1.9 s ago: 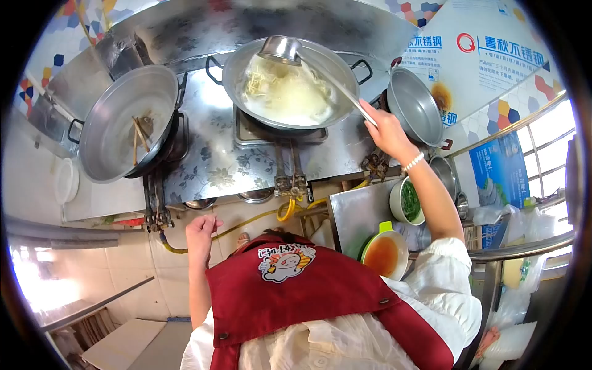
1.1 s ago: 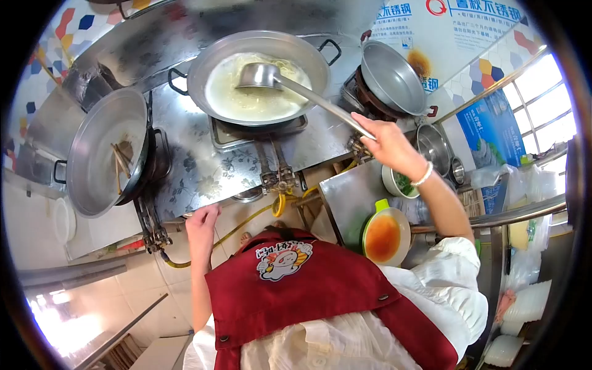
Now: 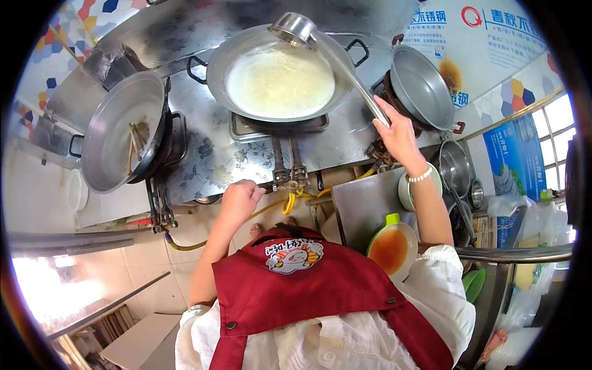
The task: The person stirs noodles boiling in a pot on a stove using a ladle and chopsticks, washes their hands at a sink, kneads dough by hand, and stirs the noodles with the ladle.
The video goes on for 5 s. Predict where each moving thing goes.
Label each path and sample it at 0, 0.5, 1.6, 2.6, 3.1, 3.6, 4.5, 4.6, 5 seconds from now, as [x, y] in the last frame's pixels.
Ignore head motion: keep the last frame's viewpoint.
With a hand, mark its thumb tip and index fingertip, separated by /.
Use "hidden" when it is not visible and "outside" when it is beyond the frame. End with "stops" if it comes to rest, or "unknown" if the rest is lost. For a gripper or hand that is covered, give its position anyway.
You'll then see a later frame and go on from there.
long-handled steel ladle: [333, 60] [331, 85] hidden [317, 74] [297, 96] [311, 53] [314, 83] [322, 78] [341, 73]
left hand: [262, 191]/[254, 194] [231, 206]/[227, 210] unknown
right hand: [379, 122]/[378, 98] [390, 126]/[380, 107] [364, 124]/[365, 103] [380, 116]/[370, 96] [361, 147]/[353, 126] [365, 101]/[356, 77] [369, 164]/[369, 138] stops

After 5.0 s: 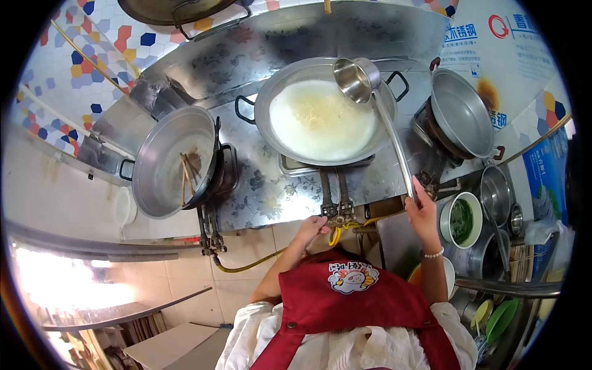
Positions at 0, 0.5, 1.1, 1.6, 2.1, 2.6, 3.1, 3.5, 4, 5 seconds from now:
long-handled steel ladle: [383, 113] [383, 113] [348, 114] [360, 120] [361, 120] [336, 134] [322, 134] [328, 130] [339, 126] [357, 129]
left hand: [326, 216]/[326, 222] [325, 217]/[327, 221] [317, 218]/[317, 224] [325, 219]/[323, 225] [335, 213]/[330, 211] [335, 217]/[336, 212] [325, 228]/[329, 226] [329, 224]/[335, 218] [354, 211]/[357, 204] [310, 214]/[313, 210]
right hand: [409, 200]/[413, 178] [410, 198]/[414, 177] [395, 179]/[393, 153] [406, 183]/[405, 157] [387, 218]/[399, 192] [373, 212]/[370, 212] [350, 212]/[351, 219] [349, 217]/[353, 220] [372, 207]/[361, 219] [351, 219]/[347, 203]

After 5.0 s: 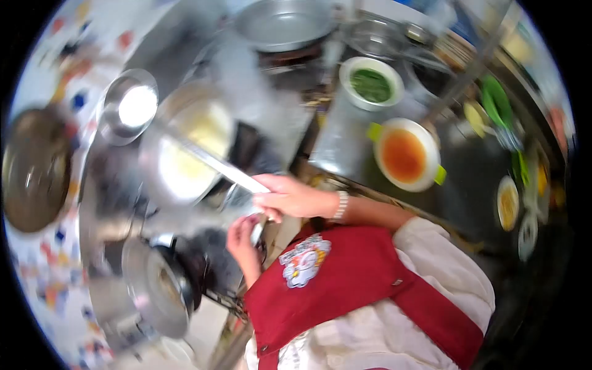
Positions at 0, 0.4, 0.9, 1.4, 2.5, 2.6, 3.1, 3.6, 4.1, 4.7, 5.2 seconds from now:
long-handled steel ladle: [185, 144] [185, 137] [183, 139] [166, 177] [194, 125] [201, 129] [193, 169] [187, 119] [204, 145] [207, 109] [201, 112]
left hand: [246, 222]/[246, 217] [245, 242]/[247, 239] [245, 256]/[249, 253] [245, 261]/[247, 258] [238, 269]/[242, 267] [236, 269]/[240, 267] [232, 264]/[236, 262] [237, 259]/[241, 256] [245, 258]/[251, 258] [251, 251]/[257, 251] [252, 253]/[257, 252]
right hand: [255, 199]/[244, 192] [259, 168]/[247, 151] [234, 154]/[225, 138] [252, 180]/[224, 163] [263, 120]/[232, 108] [267, 123]/[237, 109] [268, 177]/[247, 155] [255, 111]/[224, 102] [261, 135]/[245, 124] [291, 127]/[269, 110] [279, 120]/[253, 108]

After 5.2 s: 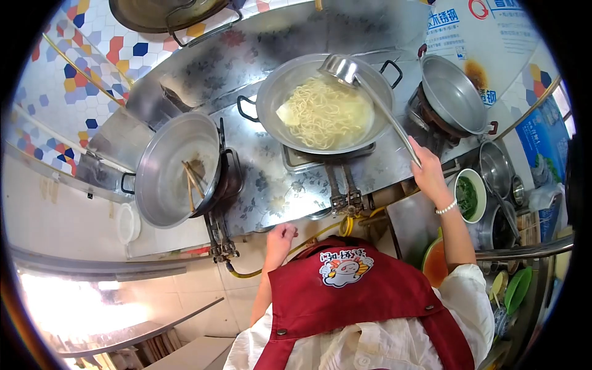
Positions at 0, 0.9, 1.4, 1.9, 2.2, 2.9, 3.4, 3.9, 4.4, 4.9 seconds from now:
long-handled steel ladle: [375, 99] [366, 132] [380, 115] [379, 110] [379, 114] [382, 107] [384, 100] stops
pair of wooden chopsticks: [192, 183] [192, 183] [192, 183] [192, 183] [193, 182] [158, 161] [329, 97] [278, 108] [291, 124] [283, 131]
left hand: [292, 226]/[295, 229] [283, 227]/[285, 232] [288, 224]/[290, 227] [188, 212]/[187, 204] [197, 189]/[201, 183] [142, 173]/[144, 167] [329, 91]/[326, 91] [279, 99]/[276, 101] [279, 112]/[277, 114] [279, 120]/[276, 122]
right hand: [416, 164]/[411, 138] [426, 201]/[420, 171] [394, 203]/[402, 178] [387, 200]/[397, 178] [385, 199]/[396, 178] [392, 192]/[401, 169] [393, 185]/[399, 164] stops

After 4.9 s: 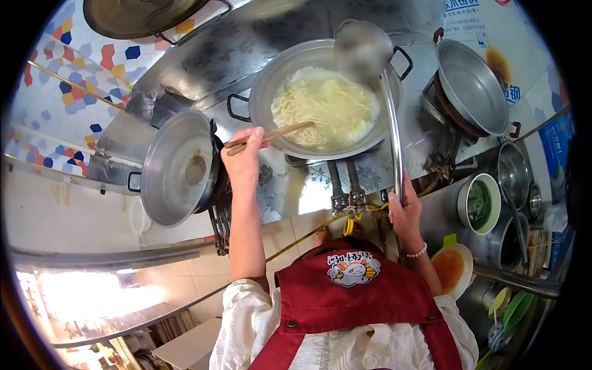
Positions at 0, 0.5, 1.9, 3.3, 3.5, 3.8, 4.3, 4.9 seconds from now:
pair of wooden chopsticks: [269, 137] [334, 106] [261, 110] [289, 130] [315, 132] [307, 147] [281, 143] [308, 87]
left hand: [259, 129]/[258, 130] [329, 103]/[330, 102] [261, 113]/[263, 112] [290, 122]/[292, 122] [313, 126]/[314, 125] [303, 142]/[306, 143] [275, 130]/[280, 135] [308, 83]/[308, 85]

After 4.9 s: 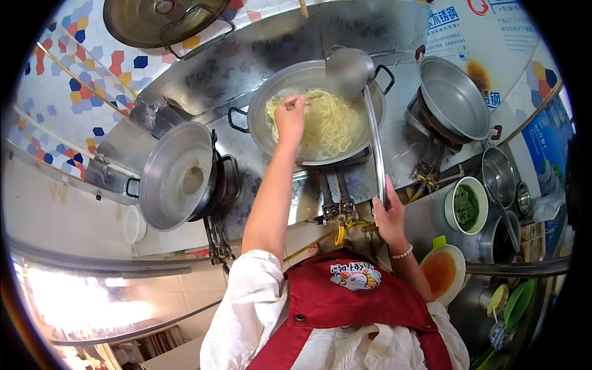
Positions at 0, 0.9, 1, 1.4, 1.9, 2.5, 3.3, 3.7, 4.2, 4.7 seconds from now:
pair of wooden chopsticks: [302, 101] [308, 117] [296, 111] [271, 118] [319, 135] [262, 106] [286, 120] [265, 125] [240, 168] [266, 133]
left hand: [301, 97]/[302, 100] [306, 123]/[307, 122] [296, 112]/[298, 111] [273, 110]/[274, 112] [311, 132]/[313, 133] [264, 100]/[266, 102] [283, 114]/[284, 115] [262, 119]/[262, 121] [221, 185]/[226, 180] [255, 129]/[257, 130]

